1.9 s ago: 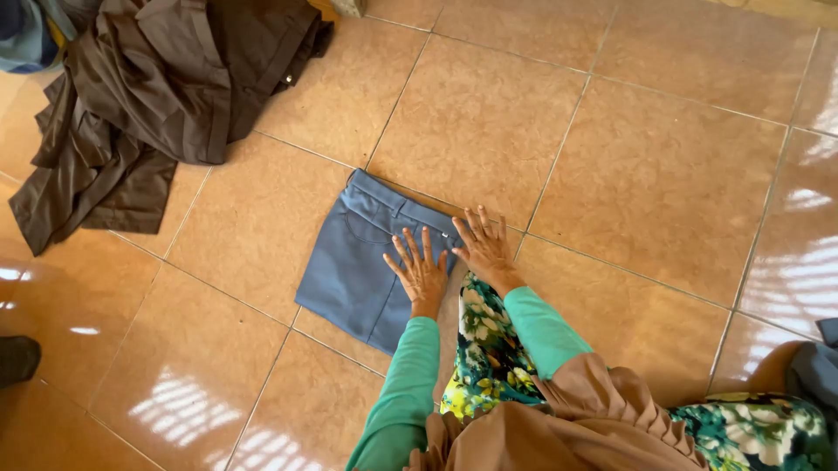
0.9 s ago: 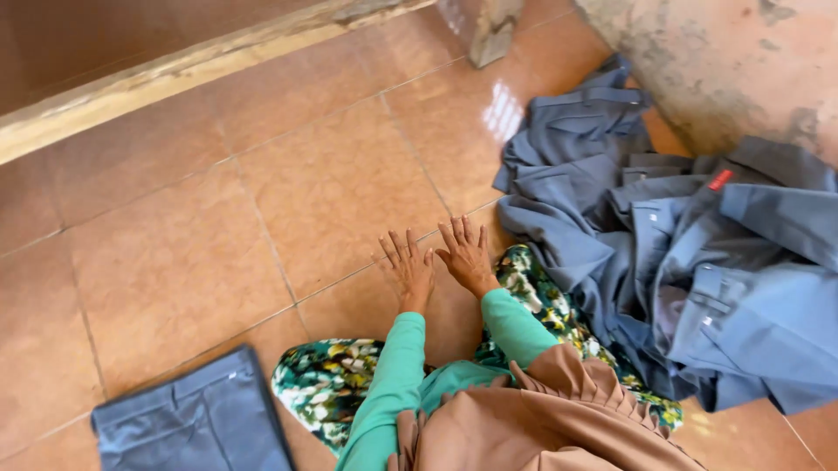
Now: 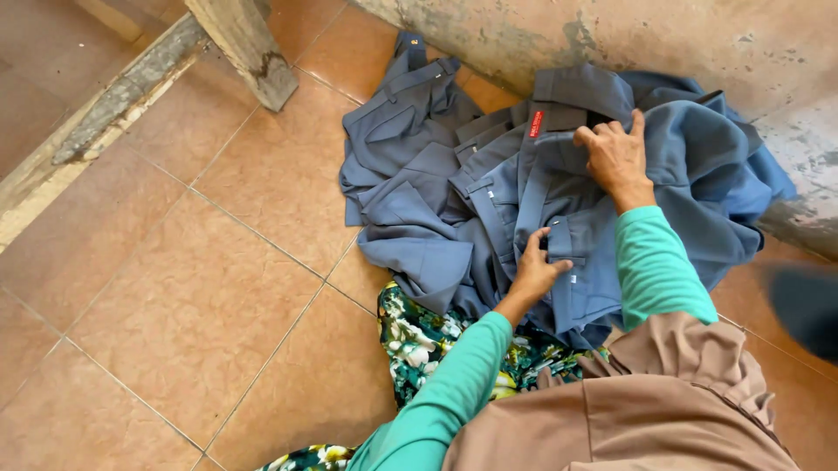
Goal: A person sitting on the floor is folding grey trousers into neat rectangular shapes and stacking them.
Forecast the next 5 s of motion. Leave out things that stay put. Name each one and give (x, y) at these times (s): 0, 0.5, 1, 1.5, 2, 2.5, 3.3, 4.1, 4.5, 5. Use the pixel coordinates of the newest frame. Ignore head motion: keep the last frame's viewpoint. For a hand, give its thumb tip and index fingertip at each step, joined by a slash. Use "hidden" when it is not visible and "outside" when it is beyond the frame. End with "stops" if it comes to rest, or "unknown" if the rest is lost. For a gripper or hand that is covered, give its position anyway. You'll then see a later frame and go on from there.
grey-blue trousers: (661, 216) (563, 234) (510, 215) (507, 104) (464, 217) (387, 239) (294, 323) (281, 379) (256, 394) (239, 395)
left hand: (574, 267)/(551, 231) (428, 231)/(390, 178) (354, 121)/(363, 83) (303, 91)/(297, 70) (317, 312)/(318, 319) (249, 379)/(257, 384) (219, 425)/(260, 433) outside (246, 408)/(293, 406) (211, 432)/(231, 410)
right hand: (593, 142)/(582, 143) (443, 218)/(447, 212) (469, 175)/(477, 168) (530, 64)/(526, 50) (429, 251)/(431, 255) (360, 291)/(361, 287) (254, 414)/(263, 411) (326, 384)/(317, 383) (287, 416)/(296, 416) (293, 396)/(279, 404)

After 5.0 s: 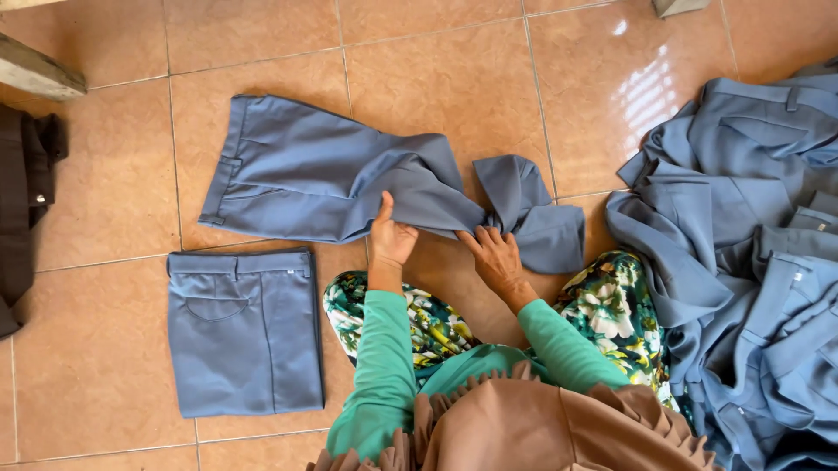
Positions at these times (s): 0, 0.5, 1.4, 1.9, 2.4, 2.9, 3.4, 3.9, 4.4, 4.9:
grey-blue trousers: (393, 183) (373, 184) (371, 184) (372, 183) (371, 184) (377, 183) (354, 145) (386, 183) stops
left hand: (380, 194)/(398, 192) (381, 211)/(390, 219) (323, 221)/(332, 239) (382, 215)/(383, 241) (370, 211)/(374, 225) (377, 212)/(383, 229) (354, 127)/(364, 143) (349, 226)/(354, 240) (373, 224)/(368, 239) (390, 245)/(377, 245)
right hand: (477, 239)/(463, 233) (509, 210)/(504, 210) (504, 226)/(488, 206) (525, 213)/(516, 226) (517, 222)/(519, 203) (558, 226)/(549, 213) (612, 134)/(593, 134) (543, 253)/(532, 245) (541, 217)/(570, 217) (539, 217)/(568, 205)

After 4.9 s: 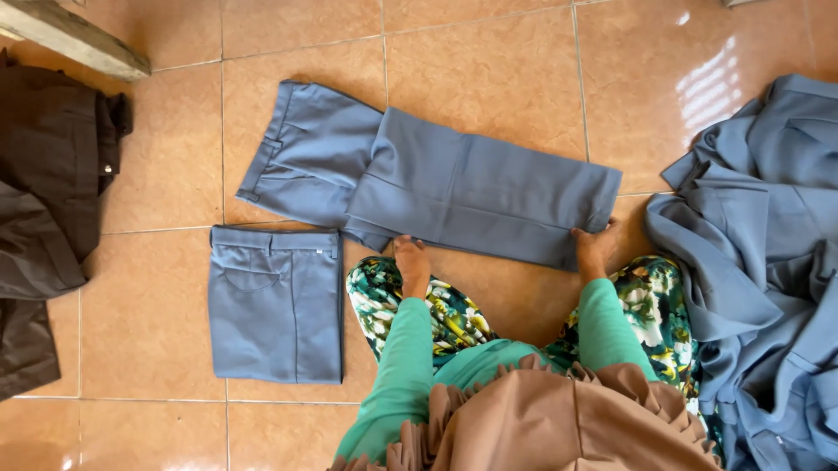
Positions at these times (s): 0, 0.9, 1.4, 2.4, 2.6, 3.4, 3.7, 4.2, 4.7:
grey-blue trousers: (426, 181) (427, 182) (457, 187) (537, 196) (537, 201) (432, 190) (435, 192) (466, 192) (547, 201)
left hand: (417, 242)/(404, 240) (426, 241)/(420, 244) (466, 247)/(448, 238) (503, 261)/(505, 253) (507, 271)/(508, 260) (449, 218)/(440, 209) (444, 217)/(430, 203) (464, 229)/(465, 205) (557, 259)/(560, 236)
right hand: (573, 228)/(605, 219) (588, 219)/(609, 214) (646, 212)/(655, 203) (811, 212)/(810, 191) (810, 210)/(807, 190) (552, 219)/(566, 204) (579, 229)/(597, 223) (609, 218)/(616, 223) (642, 189)/(656, 189)

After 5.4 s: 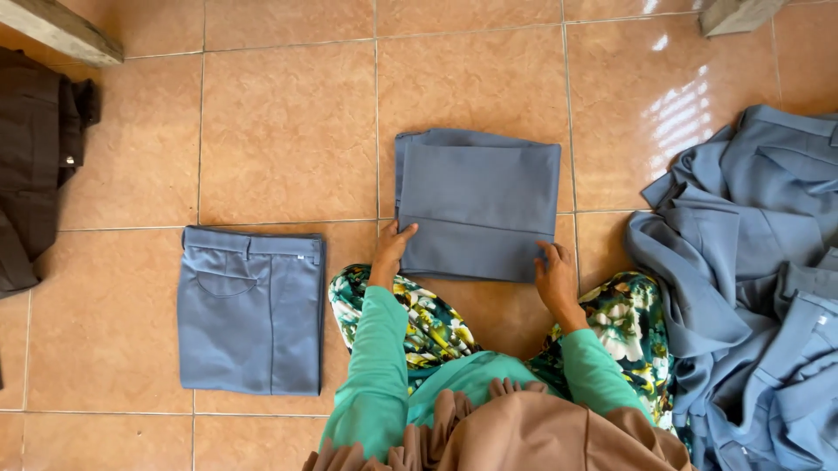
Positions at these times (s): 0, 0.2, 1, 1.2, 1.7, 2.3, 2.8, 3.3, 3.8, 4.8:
grey-blue trousers: (475, 207) (479, 202) (446, 224) (408, 218) (486, 190) (484, 195) (486, 191) (490, 189) (496, 197) (372, 225)
left hand: (418, 225)/(407, 217) (414, 230)/(391, 221) (419, 253)/(405, 248) (429, 218)/(403, 202) (474, 258)/(472, 275) (457, 256)/(450, 238) (512, 290)/(524, 270) (513, 284)/(520, 275) (505, 266)/(493, 270) (305, 303)/(299, 286)
right hand: (533, 260)/(536, 242) (528, 276)/(536, 248) (506, 283)/(495, 254) (488, 270)/(491, 282) (517, 261)/(550, 235) (535, 258)/(546, 251) (538, 250)/(539, 253) (567, 190)/(568, 195) (534, 251)/(546, 256) (428, 167)/(429, 156)

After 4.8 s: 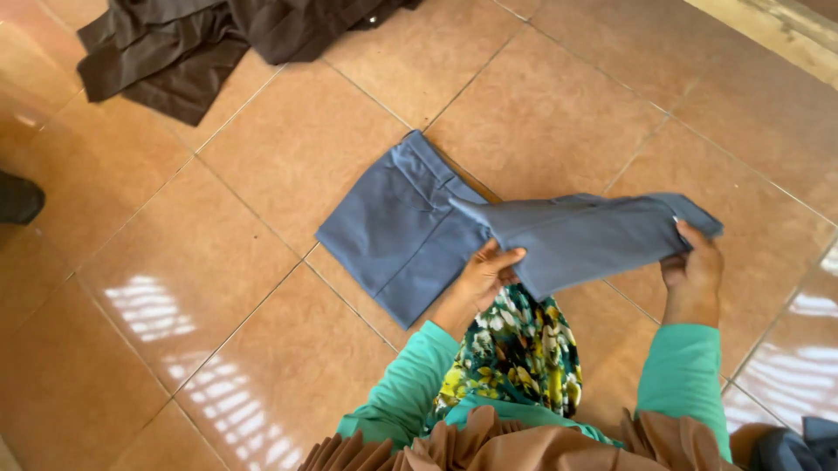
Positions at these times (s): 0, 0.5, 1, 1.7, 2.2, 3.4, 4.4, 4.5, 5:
grey-blue trousers: (589, 238) (414, 224) (406, 226) (423, 220) stops
left hand: (519, 258)/(518, 242) (391, 293)/(369, 283) (374, 290)/(346, 282) (397, 253)/(376, 233) (481, 244)/(469, 213) (779, 436)/(807, 405) outside outside outside
right hand: (684, 228)/(689, 220) (481, 213)/(499, 206) (476, 226)/(495, 215) (467, 224)/(475, 198) (486, 242)/(493, 213) (786, 441)/(836, 450) outside outside outside

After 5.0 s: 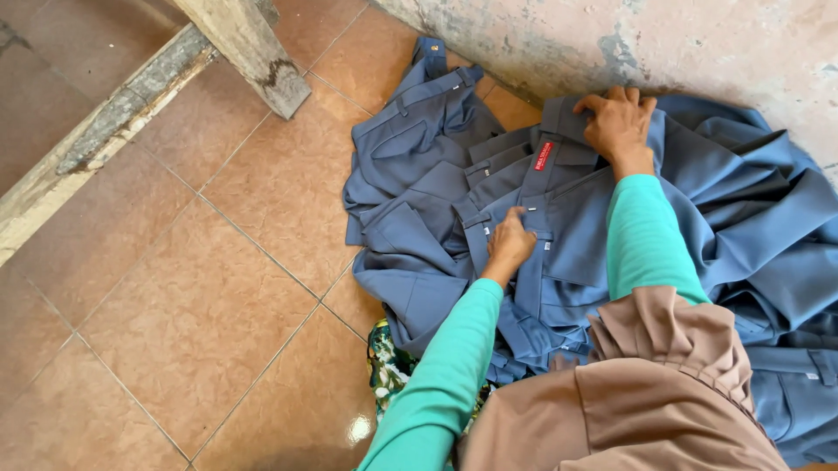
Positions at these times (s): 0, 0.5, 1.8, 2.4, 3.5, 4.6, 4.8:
grey-blue trousers with red label: (615, 190) (612, 249) (521, 255) (442, 247) (286, 334) (211, 410) (217, 404)
left hand: (532, 233)/(521, 211) (455, 238)/(448, 209) (303, 342)/(303, 345) (252, 380)/(247, 387) (192, 440)/(238, 453) outside (180, 452)/(206, 463)
right hand: (591, 119)/(582, 113) (496, 247)/(498, 230) (472, 315)/(469, 314) (381, 304)/(382, 291) (228, 434)/(230, 436) (201, 467)/(211, 459) (234, 455)/(241, 452)

